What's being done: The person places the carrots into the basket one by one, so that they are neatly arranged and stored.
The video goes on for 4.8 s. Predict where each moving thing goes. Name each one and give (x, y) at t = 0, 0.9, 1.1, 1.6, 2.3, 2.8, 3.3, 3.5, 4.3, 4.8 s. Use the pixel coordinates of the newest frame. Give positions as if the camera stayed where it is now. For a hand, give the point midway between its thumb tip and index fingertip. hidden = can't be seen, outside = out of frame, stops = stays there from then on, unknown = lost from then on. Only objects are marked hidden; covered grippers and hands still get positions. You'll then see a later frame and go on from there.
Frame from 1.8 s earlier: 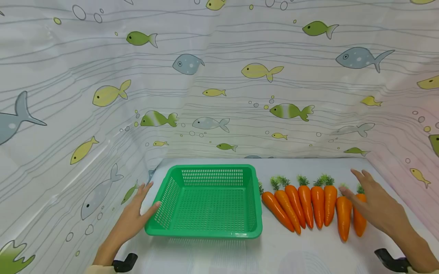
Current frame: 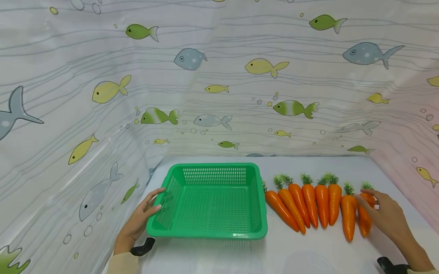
orange toy carrot: (365, 215) (364, 214) (365, 214) (366, 216) (369, 208) (349, 195) (323, 189) (313, 187) (271, 186) (250, 189)
right hand: (358, 196) (361, 198) (362, 199) (364, 200) (370, 190) (347, 177) (320, 170) (310, 168) (265, 168) (241, 170)

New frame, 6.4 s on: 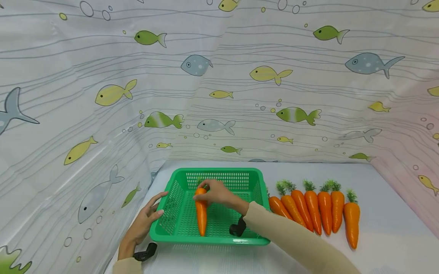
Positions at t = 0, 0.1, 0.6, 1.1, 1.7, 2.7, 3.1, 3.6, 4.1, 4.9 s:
orange toy carrot: (202, 211) (200, 211) (194, 212) stops
right hand: (191, 197) (189, 198) (184, 199) (184, 202) (189, 192) (260, 178) (291, 180) (320, 182) (338, 188) (347, 206)

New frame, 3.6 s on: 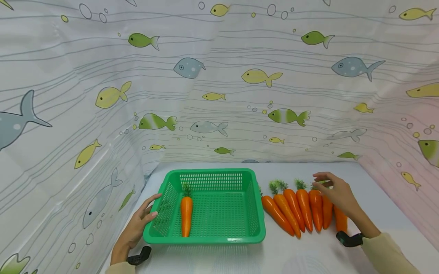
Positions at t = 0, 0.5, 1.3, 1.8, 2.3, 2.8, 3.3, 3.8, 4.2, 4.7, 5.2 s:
orange toy carrot: (341, 220) (341, 220) (342, 221) (342, 222) (347, 213) (338, 206) (320, 199) (302, 191) (288, 188) (267, 187) (247, 186)
right hand: (311, 180) (328, 186) (337, 203) (336, 206) (342, 196) (334, 188) (315, 179) (297, 173) (283, 170) (261, 171) (240, 172)

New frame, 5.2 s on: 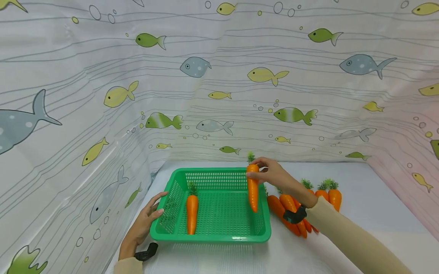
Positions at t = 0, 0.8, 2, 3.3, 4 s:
orange toy carrot: (253, 186) (218, 200) (197, 214) stops
right hand: (245, 171) (209, 186) (189, 204) (214, 174) (259, 168)

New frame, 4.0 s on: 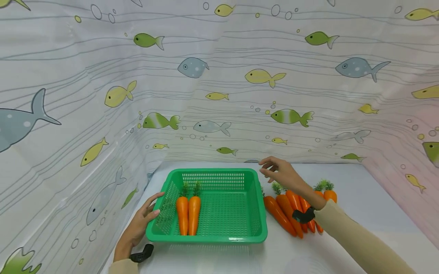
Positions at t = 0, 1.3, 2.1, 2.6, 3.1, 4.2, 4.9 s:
orange toy carrot: (331, 198) (331, 198) (332, 210) (332, 210) (335, 210) (338, 192) (320, 184)
right hand: (256, 169) (327, 184) (327, 194) (327, 196) (328, 196) (332, 177) (315, 171)

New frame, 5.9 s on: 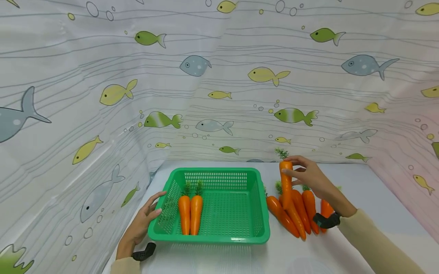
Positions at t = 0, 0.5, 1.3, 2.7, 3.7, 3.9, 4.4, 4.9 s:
orange toy carrot: (286, 184) (272, 182) (245, 190) (212, 207) (206, 214) (206, 214) (212, 213) (212, 213)
right hand: (281, 167) (266, 165) (235, 174) (202, 192) (199, 203) (199, 203) (218, 178) (257, 171)

